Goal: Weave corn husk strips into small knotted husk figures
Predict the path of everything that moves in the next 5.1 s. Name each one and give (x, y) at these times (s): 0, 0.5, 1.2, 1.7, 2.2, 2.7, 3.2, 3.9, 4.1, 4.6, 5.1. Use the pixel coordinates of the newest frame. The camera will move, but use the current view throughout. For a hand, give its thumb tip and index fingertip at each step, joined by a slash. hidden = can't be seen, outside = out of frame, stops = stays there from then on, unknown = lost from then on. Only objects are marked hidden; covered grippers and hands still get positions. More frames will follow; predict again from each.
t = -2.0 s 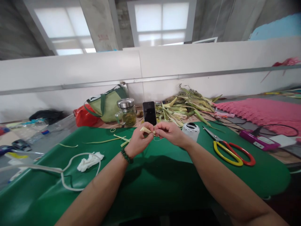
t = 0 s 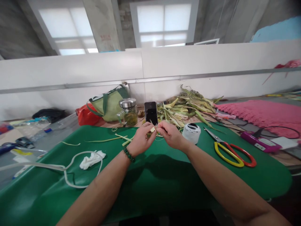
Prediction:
knotted pale corn husk strips: (154, 130) (154, 130) (156, 128) (154, 127) (153, 126) (150, 128) (150, 131) (149, 134) (143, 125) (146, 126) (149, 124)
left hand: (157, 131)/(156, 136) (157, 134)/(155, 133) (158, 130)/(157, 130) (157, 129)/(156, 127) (159, 130)/(156, 135) (156, 128)/(151, 137) (159, 138)/(154, 140) (157, 140)/(154, 143) (152, 125)/(150, 126) (154, 124)/(150, 125) (155, 123)/(153, 123)
right hand: (158, 127)/(161, 131) (154, 132)/(159, 137) (158, 126)/(163, 134) (158, 126)/(160, 132) (157, 128)/(159, 134) (157, 128)/(163, 135) (153, 137)/(160, 142) (156, 134)/(160, 139) (157, 125)/(160, 133) (149, 133)/(151, 142) (150, 133)/(152, 141)

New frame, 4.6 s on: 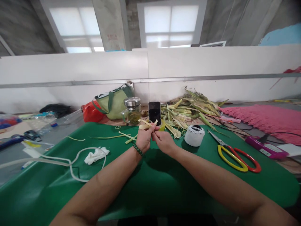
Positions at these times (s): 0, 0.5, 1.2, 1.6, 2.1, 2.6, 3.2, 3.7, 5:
left hand: (158, 123)/(154, 124) (160, 123)/(157, 122) (161, 127)/(157, 133) (161, 134)/(151, 139) (162, 132)/(155, 138) (161, 130)/(155, 137) (162, 131)/(153, 139) (163, 133)/(158, 138) (154, 126)/(157, 130)
right hand: (152, 133)/(154, 142) (154, 132)/(155, 140) (156, 132)/(160, 134) (159, 135)/(166, 141) (158, 136)/(162, 142) (161, 134)/(163, 141) (160, 135)/(167, 141) (160, 133)/(165, 140) (160, 127)/(157, 130)

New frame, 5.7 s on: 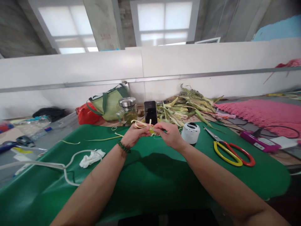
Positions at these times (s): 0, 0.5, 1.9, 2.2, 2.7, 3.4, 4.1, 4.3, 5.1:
knotted pale corn husk strips: (148, 127) (147, 127) (151, 130) (154, 128) (158, 127) (156, 127) (154, 127) (154, 130) (149, 126)
left hand: (151, 127)/(151, 127) (152, 128)/(149, 127) (154, 133)/(155, 122) (155, 136)/(157, 124) (155, 133)/(156, 124) (151, 132)/(154, 120) (155, 132)/(155, 134) (155, 133)/(154, 136) (154, 125)/(151, 127)
right hand: (154, 129)/(153, 131) (150, 133)/(149, 131) (150, 135)/(153, 137) (152, 134)/(155, 138) (151, 135)/(155, 133) (154, 136)/(154, 130) (153, 135)/(160, 131) (153, 136)/(160, 133) (153, 131)/(155, 139)

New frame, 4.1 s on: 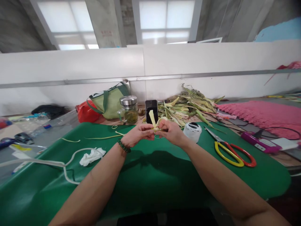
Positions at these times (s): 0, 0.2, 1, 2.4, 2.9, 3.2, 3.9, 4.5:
left hand: (156, 132)/(156, 133) (156, 132)/(155, 135) (155, 124)/(152, 126) (162, 132)/(159, 133) (162, 128)/(160, 131) (161, 129)/(159, 133) (156, 132)/(156, 136) (161, 129)/(159, 134)
right hand: (154, 134)/(161, 130) (154, 135)/(161, 132) (154, 130)/(156, 138) (158, 125)/(166, 133) (158, 125)/(165, 134) (158, 125)/(165, 132) (156, 126)/(163, 134) (158, 124)/(164, 132)

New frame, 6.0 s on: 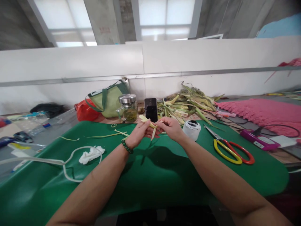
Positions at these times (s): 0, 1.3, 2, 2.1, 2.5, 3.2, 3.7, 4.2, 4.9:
left hand: (155, 119)/(159, 129) (155, 125)/(155, 126) (158, 126)/(156, 130) (158, 126)/(157, 130) (158, 126)/(156, 125) (158, 129)/(154, 132) (156, 130)/(153, 133) (157, 128)/(156, 120) (155, 124)/(156, 121)

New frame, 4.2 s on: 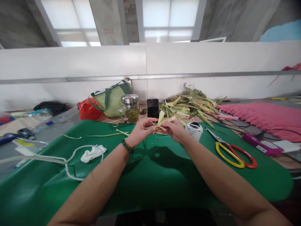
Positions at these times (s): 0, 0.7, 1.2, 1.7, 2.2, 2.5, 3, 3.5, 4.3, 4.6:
knotted pale corn husk strips: (159, 124) (157, 122) (155, 123) (156, 130) (155, 128) (155, 124) (154, 123) (155, 123) (154, 122) (153, 122)
left hand: (159, 129)/(158, 120) (158, 125)/(158, 122) (159, 124)/(155, 124) (160, 134)/(162, 134) (161, 130)/(160, 128) (158, 124)/(156, 125) (159, 126)/(159, 124) (160, 123)/(157, 125) (160, 123)/(156, 124) (158, 125)/(155, 124)
right hand: (160, 124)/(161, 125) (160, 123)/(159, 123) (167, 118)/(167, 117) (158, 128)/(160, 130) (158, 127)/(157, 128) (156, 128)/(154, 128) (158, 125)/(155, 126) (158, 125)/(158, 128) (158, 125)/(155, 126) (154, 130)/(151, 129)

